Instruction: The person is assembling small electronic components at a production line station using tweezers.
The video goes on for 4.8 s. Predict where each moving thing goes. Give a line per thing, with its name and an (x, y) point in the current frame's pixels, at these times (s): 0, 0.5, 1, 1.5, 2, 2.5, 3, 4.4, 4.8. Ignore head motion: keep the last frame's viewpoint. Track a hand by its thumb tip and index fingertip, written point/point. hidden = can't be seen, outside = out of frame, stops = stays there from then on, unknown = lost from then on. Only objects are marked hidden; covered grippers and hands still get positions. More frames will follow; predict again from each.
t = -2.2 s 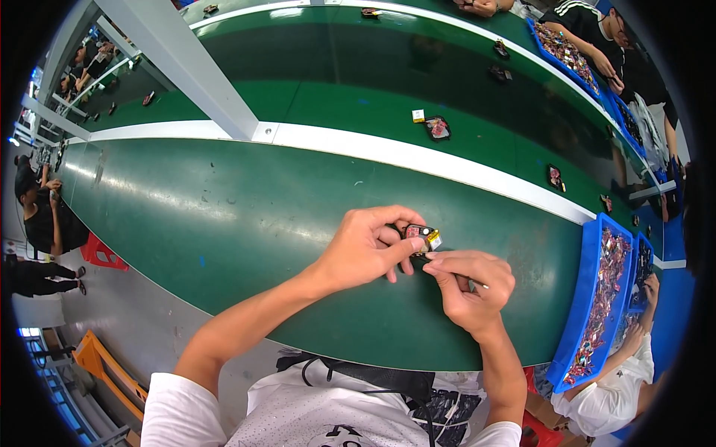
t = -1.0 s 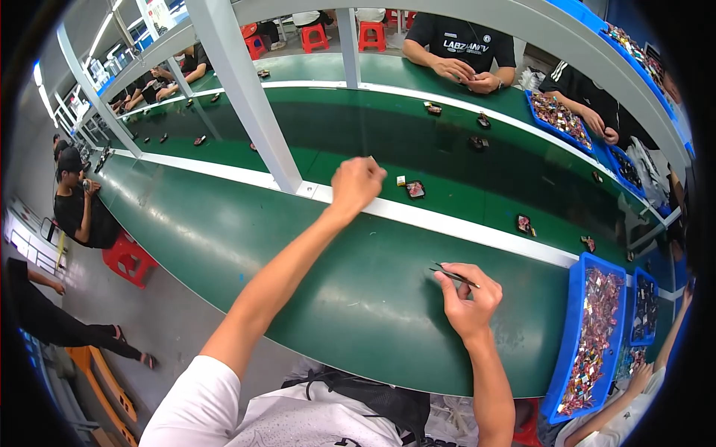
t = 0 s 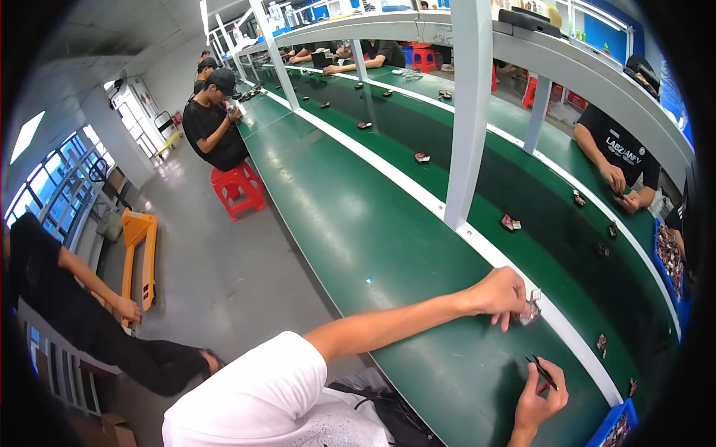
black tweezers: (543, 372) (555, 374) (543, 380) (547, 381) (549, 381) (549, 387) (555, 394) (566, 413) (570, 414)
small black electronic module with battery: (528, 310) (510, 345) (514, 362) (516, 366) (517, 368) (521, 372) (523, 385) (543, 395) (549, 398)
left hand: (526, 309)/(518, 310) (514, 340)/(514, 340) (516, 353)/(517, 353) (520, 356)/(523, 357) (521, 357)/(524, 359) (526, 361)/(529, 363) (529, 372)/(532, 375) (547, 388)/(551, 385) (551, 392)/(559, 389)
right hand: (535, 367)/(540, 364) (543, 370)/(552, 368) (532, 375)/(540, 375) (532, 376)/(540, 374) (533, 377)/(540, 374) (535, 383)/(543, 380) (539, 393)/(546, 389) (554, 406)/(561, 405) (560, 410)/(566, 408)

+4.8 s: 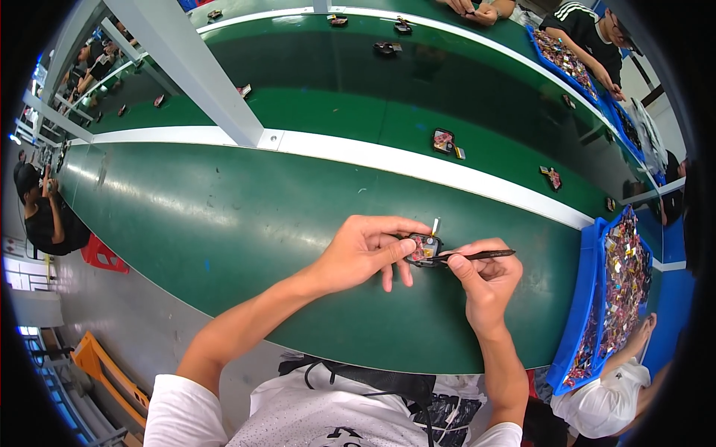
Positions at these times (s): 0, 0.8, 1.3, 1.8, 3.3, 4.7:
black tweezers: (474, 256) (481, 276) (487, 272) (488, 285) (491, 267) (493, 262)
small black electronic module with battery: (422, 249) (450, 258) (461, 259) (470, 265) hidden (322, 108)
small black electronic module with battery: (443, 141) (443, 141) (443, 141) (443, 141) (443, 141) (433, 251)
left hand: (413, 243)/(430, 231) (425, 243)/(442, 233) (433, 249)/(446, 235) (439, 252)/(452, 239) (354, 89)/(346, 80) (422, 240)/(423, 229)
right hand: (452, 257)/(460, 251) (452, 270)/(463, 269) (463, 269)/(475, 264) (460, 279)/(471, 276) (474, 260)/(486, 258) (469, 263)/(480, 256)

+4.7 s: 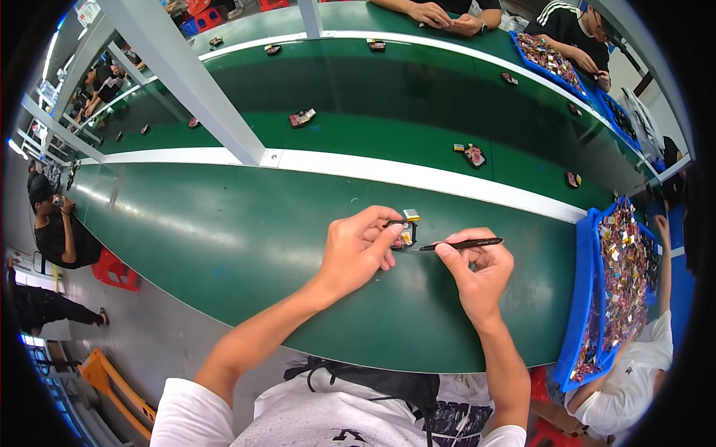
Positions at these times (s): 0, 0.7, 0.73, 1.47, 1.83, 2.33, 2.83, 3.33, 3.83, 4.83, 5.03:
black tweezers: (463, 244) (459, 243) (459, 243) (475, 249) (471, 260) (470, 263) (473, 260) (464, 281) (461, 272) (471, 250) (467, 252)
small black electronic module with battery: (403, 234) (407, 235) (407, 235) (429, 238) (429, 240) (431, 235) (439, 236) (439, 242) (436, 246) (262, 126) (262, 126)
small black electronic module with battery: (474, 155) (474, 155) (474, 155) (474, 155) (474, 155) (474, 155) (474, 155) (474, 155) (474, 155) (399, 139) (394, 138)
left hand: (397, 228)/(399, 220) (406, 237)/(410, 227) (406, 238)/(410, 228) (418, 235)/(427, 229) (418, 234)/(430, 231) (420, 236)/(430, 226) (426, 238)/(433, 227) (432, 250)/(436, 234) (423, 231)/(423, 223) (386, 128)/(372, 137) (384, 126)/(372, 134)
right hand: (440, 245)/(450, 239) (437, 246)/(446, 240) (438, 246)/(446, 240) (453, 249)/(461, 244) (447, 256)/(455, 255) (448, 257)/(456, 257) (452, 257)/(460, 254) (444, 269)/(446, 270) (442, 262)/(447, 262) (454, 244)/(464, 243) (450, 245)/(459, 245)

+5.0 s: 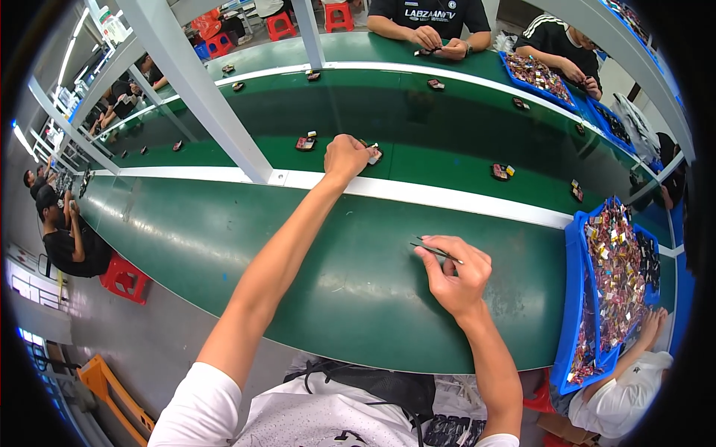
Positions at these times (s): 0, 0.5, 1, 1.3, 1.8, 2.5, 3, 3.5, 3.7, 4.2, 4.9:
black tweezers: (439, 251) (453, 239) (431, 257) (427, 259) (429, 255) (430, 252) (435, 249) (450, 245) (446, 254) stops
small black electronic module with battery: (371, 155) (379, 221) (351, 253) (344, 252) (352, 248) (352, 243) (355, 240) (373, 227) stops
left hand: (371, 148)/(360, 156) (381, 213)/(378, 216) (382, 267)/(378, 267) (380, 267)/(375, 268) (387, 265)/(384, 263) (387, 265)/(388, 258) (388, 252)/(390, 249) (394, 239)/(406, 235) stops
right hand: (423, 247)/(430, 244) (434, 241)/(443, 237) (414, 264)/(420, 257) (411, 267)/(418, 259) (411, 266)/(418, 257) (414, 260)/(420, 254) (420, 256)/(425, 250) (428, 250)/(437, 243) (423, 253)/(432, 251) (417, 257)/(423, 257) (421, 256)/(429, 254)

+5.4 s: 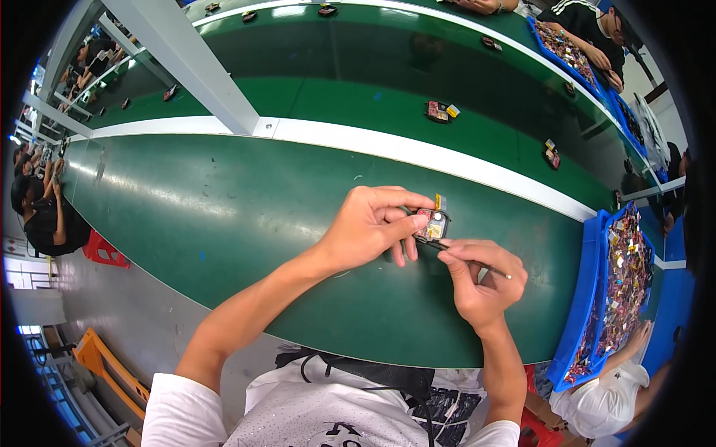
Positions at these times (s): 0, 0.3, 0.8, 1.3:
black tweezers: (472, 260) (459, 272) (484, 245) (480, 231)
small black electronic module with battery: (430, 226) (425, 228) (409, 171) hidden
left hand: (421, 220)/(433, 210) (423, 229)/(429, 215) (404, 173)/(406, 161) (377, 78)/(370, 80)
right hand: (446, 249)/(454, 249) (438, 254)/(440, 257) (458, 233)/(469, 234) (461, 223)/(473, 221)

